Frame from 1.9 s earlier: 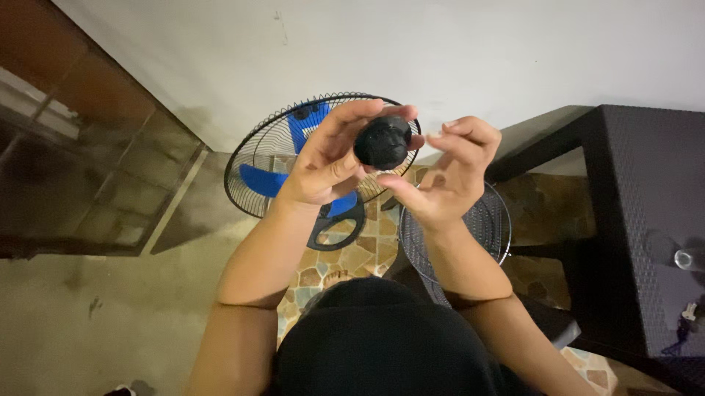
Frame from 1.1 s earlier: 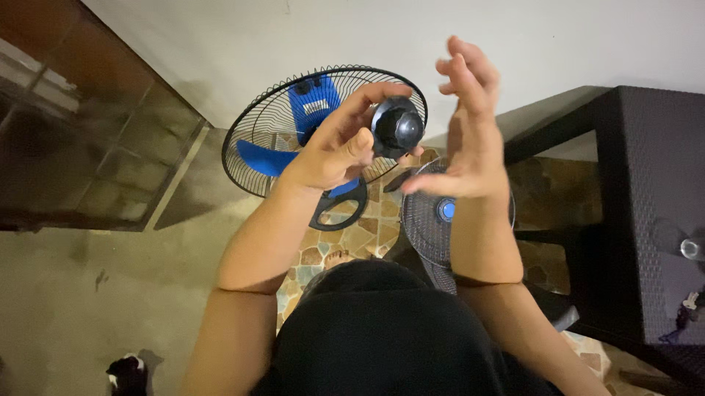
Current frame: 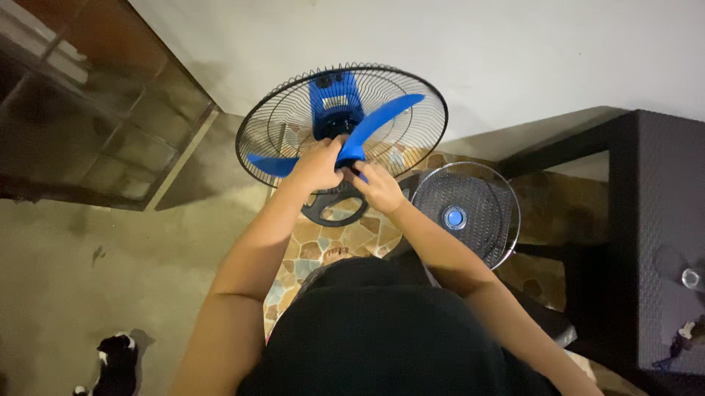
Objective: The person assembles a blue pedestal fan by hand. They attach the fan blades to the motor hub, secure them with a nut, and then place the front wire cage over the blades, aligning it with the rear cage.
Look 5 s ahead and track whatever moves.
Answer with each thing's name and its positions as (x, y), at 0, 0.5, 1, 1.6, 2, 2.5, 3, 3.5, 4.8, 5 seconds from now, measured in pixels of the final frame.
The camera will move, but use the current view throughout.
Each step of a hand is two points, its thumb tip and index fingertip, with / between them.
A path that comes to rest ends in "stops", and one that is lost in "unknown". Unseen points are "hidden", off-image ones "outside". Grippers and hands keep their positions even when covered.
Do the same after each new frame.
left hand: (340, 170)/(345, 138) (346, 165)/(345, 132) (339, 170)/(346, 132) (347, 173)/(352, 136) (352, 177)/(351, 137) (353, 178)/(351, 138) (352, 175)/(349, 140) (347, 174)/(351, 141) stops
right hand: (358, 184)/(345, 171) (351, 173)/(364, 164) (356, 158)/(351, 170) (349, 175)/(364, 161) (362, 159)/(364, 171) (361, 193)/(369, 180) (357, 170)/(364, 180) (356, 169)/(368, 172) (353, 170)/(370, 165) (351, 177)/(365, 163)

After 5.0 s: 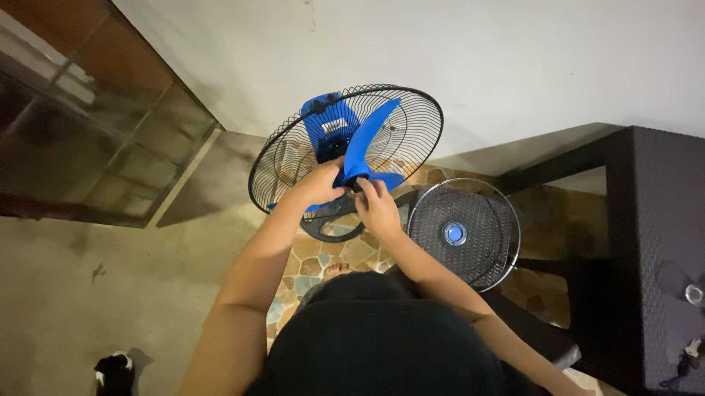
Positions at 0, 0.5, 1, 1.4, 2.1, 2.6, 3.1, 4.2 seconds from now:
black round blade nut: (358, 183) (358, 184) (358, 189) (358, 193) (366, 193) (369, 194) (366, 193) (358, 191)
blue three-blade fan propeller: (355, 171) (353, 172) (353, 175) (351, 182) (361, 183) (363, 186) (360, 184) (353, 180)
blue pedestal fan with rear cage: (335, 143) (335, 144) (336, 151) (337, 157) (339, 160) (342, 162) (338, 163) (326, 154)
left hand: (347, 191)/(354, 160) (345, 192)/(352, 165) (345, 192)/(352, 170) (345, 200)/(352, 180) (354, 196)/(357, 171) (357, 196)/(360, 170) (355, 196)/(359, 170) (354, 195)/(354, 156)
right hand: (353, 194)/(366, 179) (356, 197)/(360, 182) (351, 193)/(367, 182) (357, 208)/(356, 191) (357, 200)/(371, 203) (363, 196)/(368, 206) (364, 193)/(362, 205) (358, 200)/(365, 203)

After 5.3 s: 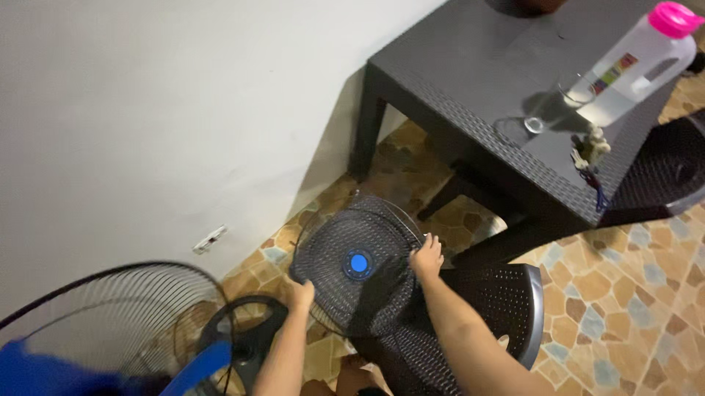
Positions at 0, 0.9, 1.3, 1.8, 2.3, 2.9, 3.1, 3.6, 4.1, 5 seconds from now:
front wire cage with blue badge: (358, 263) (365, 240) (371, 214) (340, 257) (312, 383) (368, 310) (362, 300) (356, 291) (345, 145) outside
left hand: (308, 275)/(287, 266) (309, 261)/(309, 251) (278, 249)/(280, 235) (217, 282)/(222, 264) (241, 248)/(236, 272) (218, 280)/(249, 273) (201, 281)/(222, 270) (142, 271)/(161, 249) (206, 360)/(236, 334) (272, 393)/(258, 395)
right hand: (408, 250)/(428, 231) (414, 258)/(436, 247) (472, 233)/(475, 222) (348, 393)/(364, 333) (374, 394)/(378, 376) (522, 301)/(501, 300) (510, 287)/(491, 289) (438, 279)/(429, 299) (389, 251)/(378, 277) (307, 378)/(302, 353)

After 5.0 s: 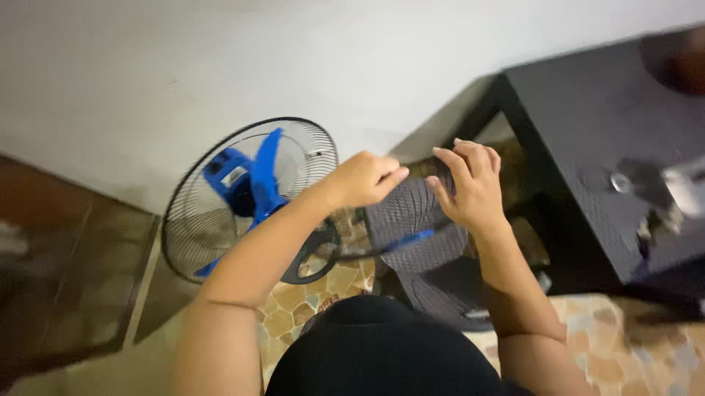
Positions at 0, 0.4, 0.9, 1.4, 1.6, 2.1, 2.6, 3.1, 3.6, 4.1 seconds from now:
front wire cage with blue badge: (405, 233) (316, 241) (273, 234) (269, 236) (268, 237) (266, 235) (263, 232) (256, 238) (244, 250) (245, 250)
left hand: (405, 175)/(386, 183) (250, 198)/(249, 189) (155, 228)/(151, 228) (145, 218)/(142, 221) (145, 219)/(142, 221) (143, 223)/(140, 225) (144, 224)/(142, 226) (140, 222)/(136, 223) (144, 219)/(140, 217) (248, 219)/(179, 169)
right hand: (427, 178)/(438, 154) (329, 138)/(346, 147) (243, 126)/(252, 125) (245, 124)/(257, 121) (243, 126)/(255, 123) (237, 123)/(249, 119) (230, 124)/(242, 120) (238, 131)/(251, 127) (243, 151)/(252, 146) (272, 147)/(281, 143)

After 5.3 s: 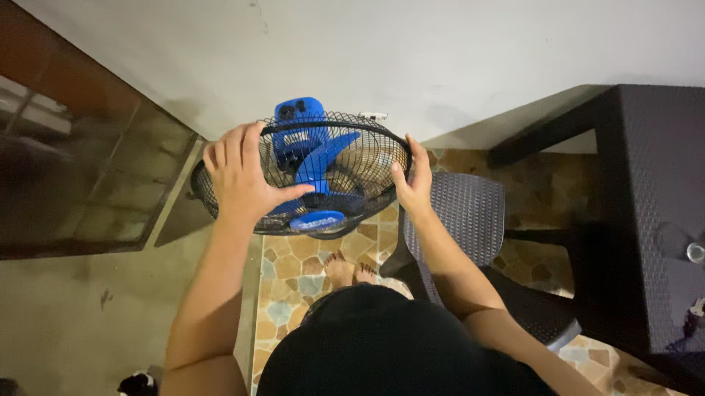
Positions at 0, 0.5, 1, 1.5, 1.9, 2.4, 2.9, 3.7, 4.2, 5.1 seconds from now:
front wire cage with blue badge: (317, 219) (313, 219) (296, 224) (294, 229) (295, 229) (304, 226) (302, 226) (324, 225) (305, 228) (260, 233)
blue pedestal fan with rear cage: (302, 148) (297, 148) (287, 156) (284, 157) (285, 157) (292, 155) (289, 156) (308, 160) (288, 165) (251, 167)
left hand: (315, 187)/(258, 125) (312, 188)/(256, 128) (284, 189)/(218, 134) (217, 225)/(168, 194) (223, 220)/(181, 195) (228, 213)/(199, 199) (215, 214)/(199, 198) (261, 224)/(268, 214) (264, 225)/(277, 215) (213, 226)/(234, 206)
right hand: (394, 166)/(412, 140) (370, 193)/(406, 138) (369, 190)/(401, 137) (368, 191)/(396, 139) (367, 193)/(398, 141) (372, 190)/(400, 142) (370, 188)/(398, 139) (280, 176)/(278, 122) (257, 153)/(249, 140) (261, 149)/(251, 137)

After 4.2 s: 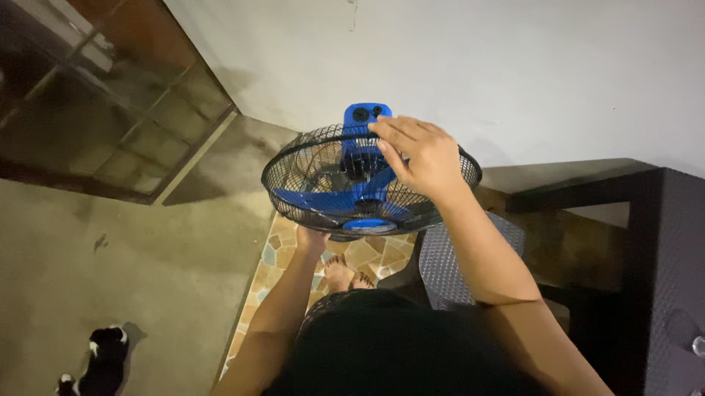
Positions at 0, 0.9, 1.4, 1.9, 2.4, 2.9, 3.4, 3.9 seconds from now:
front wire cage with blue badge: (369, 223) (378, 220) (386, 232) (375, 224) (376, 229) (376, 228) (372, 227) (382, 233)
blue pedestal fan with rear cage: (366, 157) (378, 153) (392, 164) (382, 155) (382, 158) (382, 158) (380, 156) (380, 166)
left hand: (306, 208)/(320, 201) (263, 196)/(285, 182) (405, 199)/(396, 116) (409, 192)/(401, 120) (410, 196)/(400, 125) (410, 193)/(398, 121) (407, 196)/(401, 119) (313, 172)/(327, 131)
right hand: (380, 141)/(376, 127) (385, 139)/(379, 124) (480, 124)/(477, 111) (432, 200)/(410, 192) (436, 199)/(421, 191) (428, 212)/(420, 205) (420, 218)/(419, 212) (511, 187)/(506, 162)

